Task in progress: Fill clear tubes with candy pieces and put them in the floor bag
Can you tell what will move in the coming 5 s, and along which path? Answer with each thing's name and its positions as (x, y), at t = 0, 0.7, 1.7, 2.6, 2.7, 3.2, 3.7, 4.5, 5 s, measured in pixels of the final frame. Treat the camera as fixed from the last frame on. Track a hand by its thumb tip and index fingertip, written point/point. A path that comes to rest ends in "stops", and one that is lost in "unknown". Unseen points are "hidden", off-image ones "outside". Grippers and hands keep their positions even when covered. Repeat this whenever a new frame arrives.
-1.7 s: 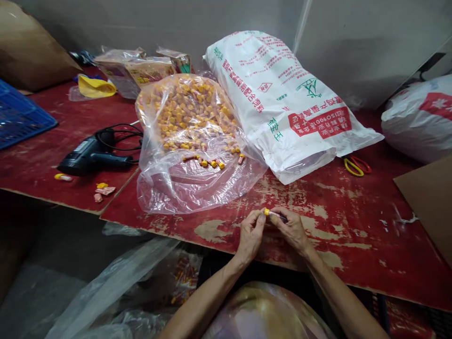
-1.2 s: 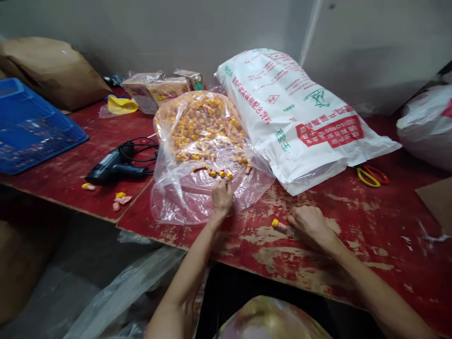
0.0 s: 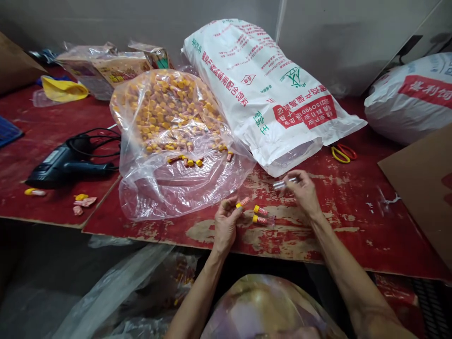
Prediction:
clear candy tube with yellow cap: (242, 203) (270, 198) (268, 210) stops
clear candy tube with yellow cap: hidden hidden hidden (269, 206) (270, 205) (272, 192) stops
clear candy tube with yellow cap: hidden hidden hidden hidden hidden hidden (221, 162) (237, 193) (266, 201)
left hand: (243, 207)/(236, 201) (254, 207)/(255, 195) unknown
right hand: (284, 179)/(286, 176) (265, 198)/(265, 200) (282, 161)/(287, 159) (263, 205)/(263, 204) (265, 203)/(264, 205) (267, 196)/(266, 197) (284, 161)/(281, 162) (284, 164)/(283, 159) (268, 204)/(263, 201)

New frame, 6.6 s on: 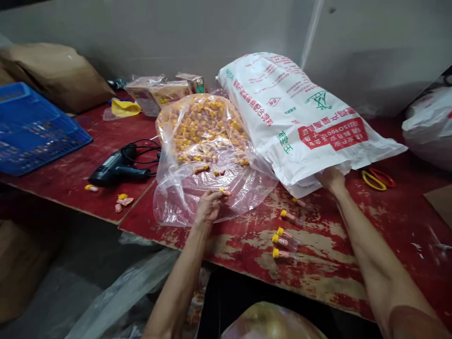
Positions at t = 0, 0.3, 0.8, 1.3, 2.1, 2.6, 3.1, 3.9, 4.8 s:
clear candy tube with yellow cap: (225, 191) (250, 207) (280, 223) (295, 228) (300, 217) (302, 214) stops
clear candy tube with yellow cap: hidden hidden hidden hidden hidden (222, 199) (247, 213) (284, 223) (303, 233)
left hand: (223, 193)/(218, 192) (248, 209)/(243, 204) (271, 223)/(266, 219) (284, 226)/(289, 226) (216, 169)/(215, 169) (227, 200)/(221, 197) (249, 218)/(242, 213) (284, 228)/(275, 221) (291, 231)/(297, 229)

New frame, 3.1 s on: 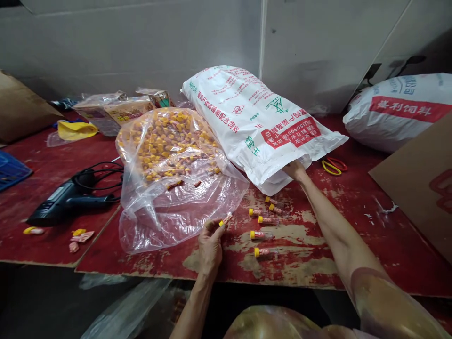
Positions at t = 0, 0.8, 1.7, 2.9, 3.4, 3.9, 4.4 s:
clear candy tube with yellow cap: (225, 219) (260, 222) (280, 227) (275, 201) stops
clear candy tube with yellow cap: hidden hidden hidden hidden hidden (176, 192) (215, 204)
pink candy piece: hidden hidden hidden (93, 230) (106, 236) stops
left hand: (226, 224)/(219, 221) (257, 226)/(251, 221) (265, 228)/(272, 224) (92, 230)/(96, 232) (156, 205)/(160, 202) (174, 195)/(174, 192) (215, 209)/(210, 205)
right hand: (282, 167)/(283, 167) (284, 216)/(282, 209) (274, 230)/(274, 230) (272, 230)/(275, 220) (288, 197)/(289, 190) (282, 171)/(282, 173) unknown

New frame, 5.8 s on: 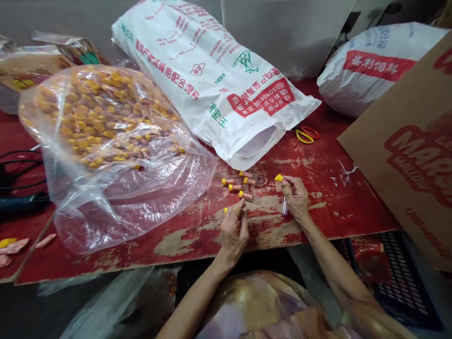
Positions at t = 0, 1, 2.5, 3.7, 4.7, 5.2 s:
clear candy tube with yellow cap: (245, 225) (245, 225) (240, 213) (214, 229) (226, 249) (226, 247)
clear candy tube with yellow cap: (246, 203) (246, 203) (246, 203) (246, 203) (237, 214) (232, 221)
clear candy tube with yellow cap: (283, 193) (250, 196) hidden hidden hidden hidden
left hand: (243, 214)/(245, 199) (229, 214)/(224, 197) (230, 219)/(229, 213) (213, 225)/(215, 219) (222, 227)/(224, 225) (220, 228)/(222, 219)
right hand: (284, 188)/(282, 180) (259, 212)/(250, 200) (262, 208)/(266, 195) (247, 230)/(240, 231) (250, 214)/(253, 217) (233, 225)/(228, 221)

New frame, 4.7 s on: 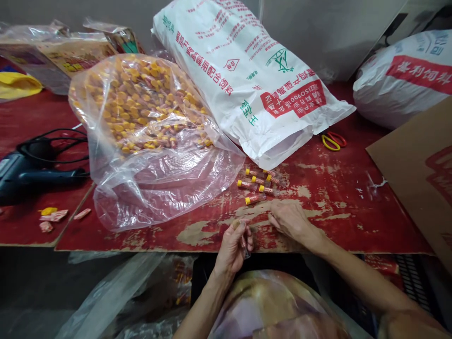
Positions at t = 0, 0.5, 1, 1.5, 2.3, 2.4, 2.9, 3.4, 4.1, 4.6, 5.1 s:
clear candy tube with yellow cap: (244, 245) (244, 243) (241, 245) (246, 239) (247, 234) (248, 235) (241, 236) (232, 236) (229, 234) hidden hidden
clear candy tube with yellow cap: (256, 199) (256, 199) (262, 208) (271, 212) (255, 232) (256, 234) (255, 236) (241, 238) (229, 239) hidden hidden
clear candy tube with yellow cap: (263, 215) (257, 219) (245, 236) (250, 232) (249, 236) (249, 237) (248, 239) hidden hidden hidden hidden
clear candy tube with yellow cap: (248, 186) (248, 186) (248, 186) (248, 186) (248, 186) (248, 186) (248, 186) (246, 190) (237, 216) hidden hidden
clear candy tube with yellow cap: (270, 191) (270, 191) (270, 191) (270, 191) (280, 205) (277, 206) (261, 211) (243, 226) hidden hidden hidden
left hand: (249, 223)/(248, 221) (246, 224)/(246, 215) (240, 224)/(241, 217) (246, 213)/(248, 213) (248, 224)/(251, 226) (248, 222)/(252, 225) (242, 225)/(250, 203) (231, 224)/(238, 207) (218, 223)/(225, 214) (130, 315)/(134, 322) (160, 278)/(157, 281)
right hand: (272, 214)/(274, 217) (258, 222)/(252, 219) (263, 208)/(265, 208) (267, 208)/(269, 211) (276, 202)/(279, 205) (275, 201)/(278, 204) (263, 212)/(258, 209) (247, 190)/(246, 186) (240, 214)/(236, 210) unknown

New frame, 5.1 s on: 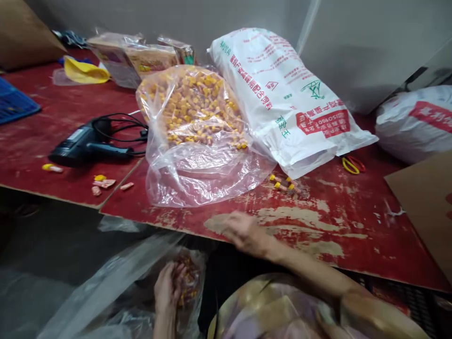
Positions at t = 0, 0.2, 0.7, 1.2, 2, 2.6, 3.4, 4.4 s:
left hand: (177, 260)/(174, 263) (201, 238)/(199, 234) (277, 222)/(273, 223) (267, 209)/(264, 209) (268, 216)/(266, 214) (267, 217)/(264, 211) (275, 213)/(271, 211) (268, 212)/(266, 209)
right hand: (227, 229)/(221, 226) (283, 191)/(284, 190) (284, 205)/(286, 208) unknown

